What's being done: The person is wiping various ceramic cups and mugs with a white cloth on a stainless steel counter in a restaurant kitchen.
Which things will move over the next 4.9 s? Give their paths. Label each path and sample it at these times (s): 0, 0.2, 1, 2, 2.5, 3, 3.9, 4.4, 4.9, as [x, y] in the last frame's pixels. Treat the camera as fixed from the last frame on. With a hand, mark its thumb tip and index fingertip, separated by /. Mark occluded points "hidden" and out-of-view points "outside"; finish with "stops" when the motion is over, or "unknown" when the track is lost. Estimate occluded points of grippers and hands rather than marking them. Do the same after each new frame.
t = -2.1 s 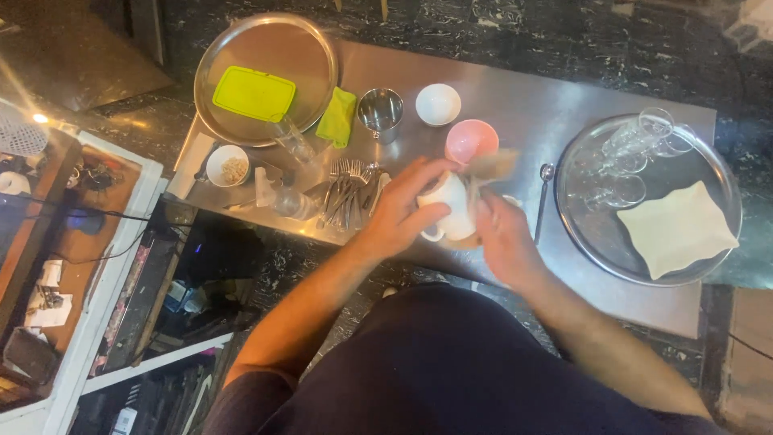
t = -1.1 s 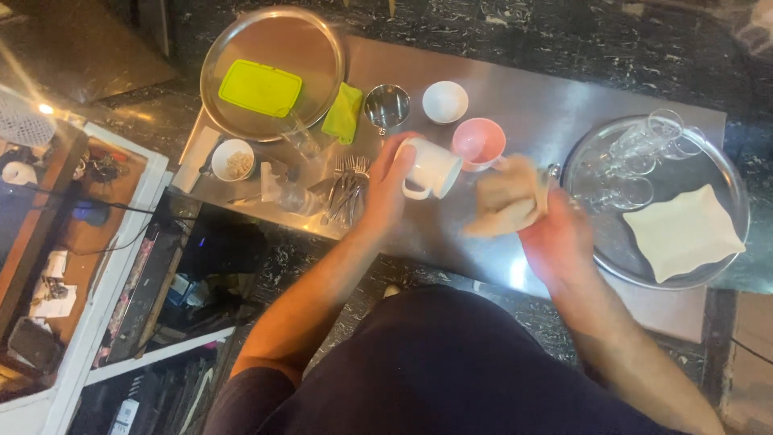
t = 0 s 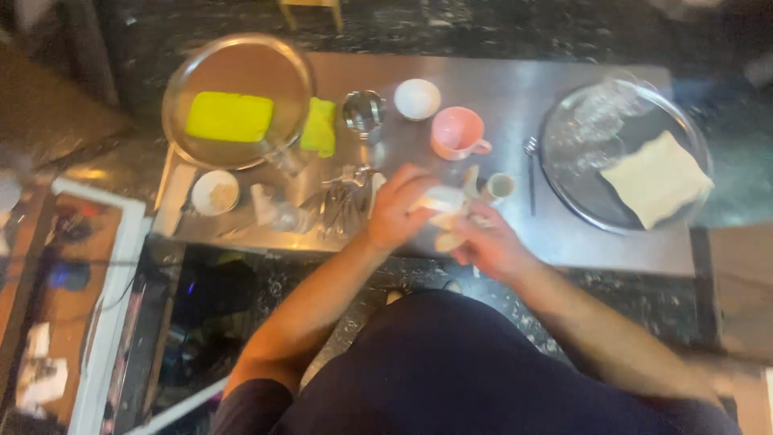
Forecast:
white ceramic mug: [442, 201] [441, 206] [425, 312] hidden hidden hidden hidden hidden hidden
off-white wiping cloth: [459, 222] [471, 205] [442, 342] outside outside outside hidden hidden hidden
left hand: [443, 206]/[445, 178] [432, 177]/[436, 187] [436, 321]/[413, 301] unknown
right hand: [451, 213]/[447, 224] [460, 243]/[470, 246] [480, 324]/[469, 310] outside outside outside unknown

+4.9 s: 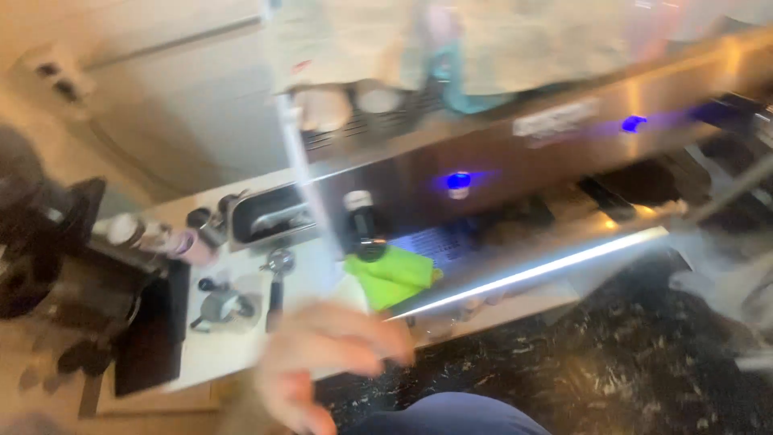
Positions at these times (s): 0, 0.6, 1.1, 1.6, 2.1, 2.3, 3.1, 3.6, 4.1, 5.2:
left hand: [372, 356]/[398, 314] outside unknown
right hand: [772, 361]/[755, 336] outside unknown

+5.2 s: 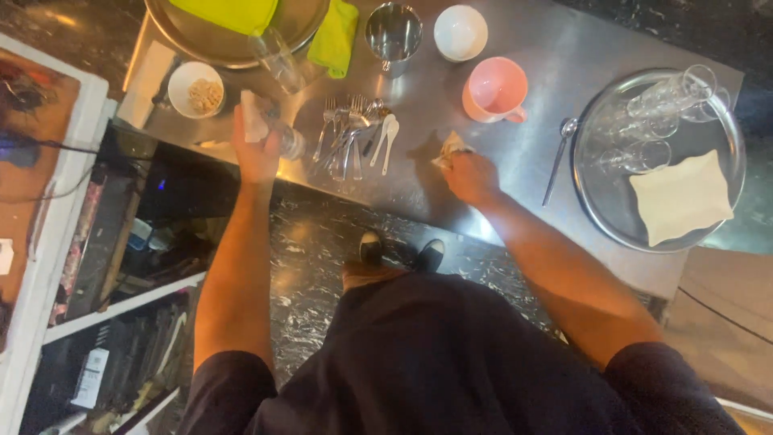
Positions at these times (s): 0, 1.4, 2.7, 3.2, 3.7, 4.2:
white ceramic mug: hidden [481, 148] [484, 144] [487, 161] [492, 147] [474, 162]
off-white wiping cloth: [452, 151] [506, 182] [497, 200] [512, 199] [517, 197] [546, 140]
left hand: [283, 127]/[263, 109] [507, 127]/[502, 139] [488, 132]/[504, 117] [519, 180]/[536, 128] [504, 115]/[519, 113] [501, 111]/[509, 135]
right hand: [448, 167]/[456, 171] [520, 196]/[530, 203] [490, 183]/[495, 169] [531, 153]/[509, 155] [504, 181]/[501, 159] [496, 201]/[501, 154]

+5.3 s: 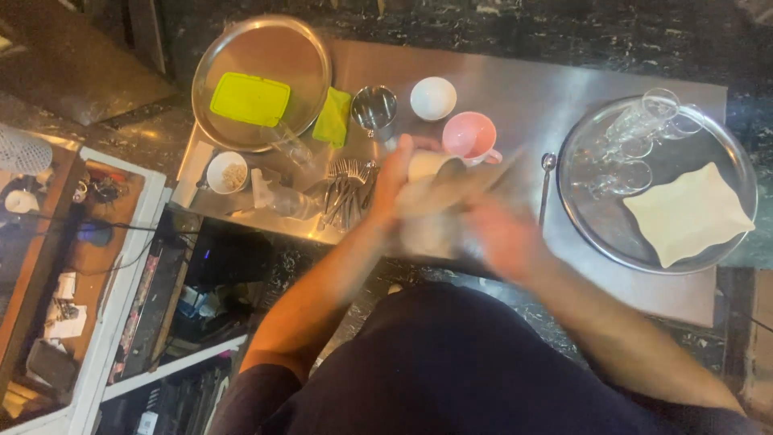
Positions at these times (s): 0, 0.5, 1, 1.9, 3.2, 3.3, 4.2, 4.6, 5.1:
white ceramic mug: [432, 168] [457, 195] [447, 205] [454, 185] [456, 195] [465, 192] [425, 164] [439, 173] [432, 176]
off-white wiping cloth: [447, 205] [484, 202] [476, 203] [476, 215] [491, 136] [482, 156] [472, 164] [482, 198] [506, 202]
left hand: [406, 139]/[438, 144] [448, 152]/[460, 164] [461, 165]/[456, 187] [457, 188]/[468, 155] [451, 160]/[460, 164] [452, 166]/[465, 161] [407, 130]/[428, 143] [416, 139]/[442, 149] [409, 141]/[432, 147]
right hand: [454, 206]/[462, 203] [446, 217]/[463, 218] [456, 237]/[472, 232] [473, 191]/[466, 186] [460, 186]/[474, 195] [477, 166]/[473, 188] [526, 165]/[504, 174] [489, 175]/[481, 162] [515, 170]/[517, 167]

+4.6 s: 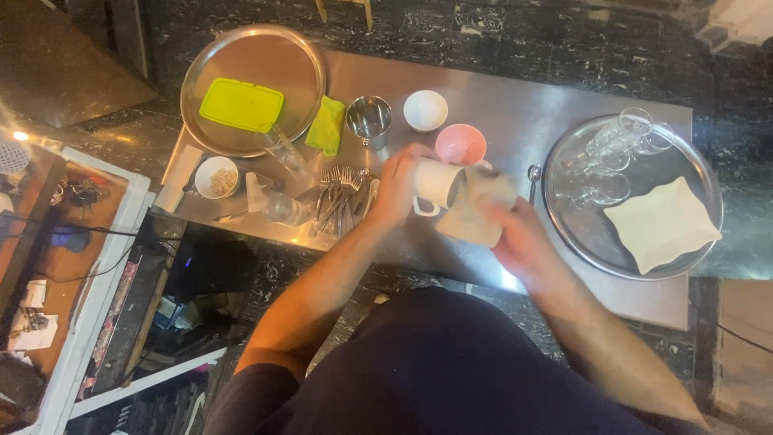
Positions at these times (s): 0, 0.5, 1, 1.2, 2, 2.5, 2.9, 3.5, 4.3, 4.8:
white ceramic mug: [437, 184] [430, 186] [441, 195] [439, 197] [438, 216] [449, 225] [459, 179] [459, 233] [442, 181] [440, 187]
off-white wiping cloth: [478, 208] [500, 212] [460, 217] [465, 214] [497, 233] [464, 232] [489, 188] [466, 204] [432, 209] [474, 219]
left hand: [416, 150]/[440, 160] [408, 152]/[430, 159] [429, 152]/[448, 168] [442, 173]/[451, 162] [457, 247]/[449, 187] [463, 262]/[465, 194] [434, 212]/[440, 217] [446, 212]/[451, 215] [425, 194]/[428, 215] [418, 206]/[409, 214]
right hand: [486, 185]/[477, 174] [509, 182]/[511, 179] [438, 238]/[443, 215] [450, 213]/[456, 227] [470, 247]/[482, 207] [471, 210]/[460, 217] [482, 204]/[474, 197] [478, 196]/[466, 193] [453, 218]/[451, 197] [495, 184]/[478, 178]

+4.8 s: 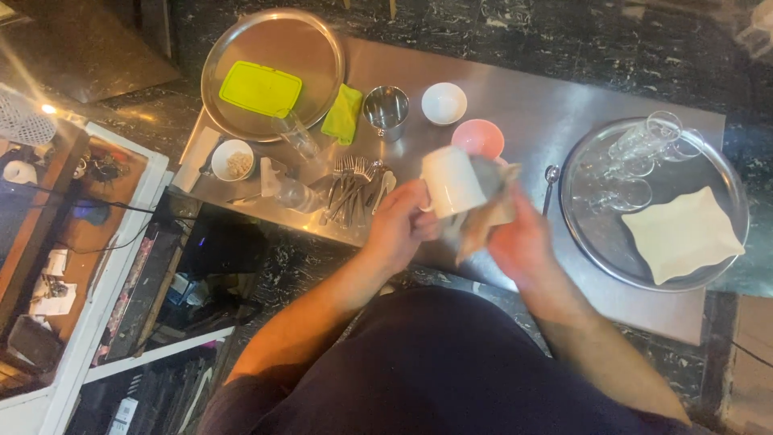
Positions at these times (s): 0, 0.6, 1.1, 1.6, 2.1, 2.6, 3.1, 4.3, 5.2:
white ceramic mug: [453, 181] [452, 172] [460, 189] [465, 204] [466, 188] [456, 183] [427, 169] [404, 191] [481, 189]
off-white wiping cloth: [486, 215] [484, 203] [495, 209] [499, 217] [482, 207] [478, 193] [499, 238] [411, 212] [502, 199]
left hand: [430, 199]/[420, 206] [432, 185]/[435, 202] [439, 224]/[435, 166] [473, 170]/[469, 186] [463, 171]/[473, 162] [451, 173]/[460, 157] [411, 122]/[440, 138] [391, 155]/[405, 166] [471, 161]/[479, 170]
right hand: [510, 180]/[493, 174] [451, 214]/[461, 231] [492, 181]/[492, 199] [453, 237]/[478, 235] [464, 217]/[473, 218] [473, 202]/[488, 217] [515, 227]/[514, 235] [366, 230]/[393, 212] [457, 235]/[478, 214]

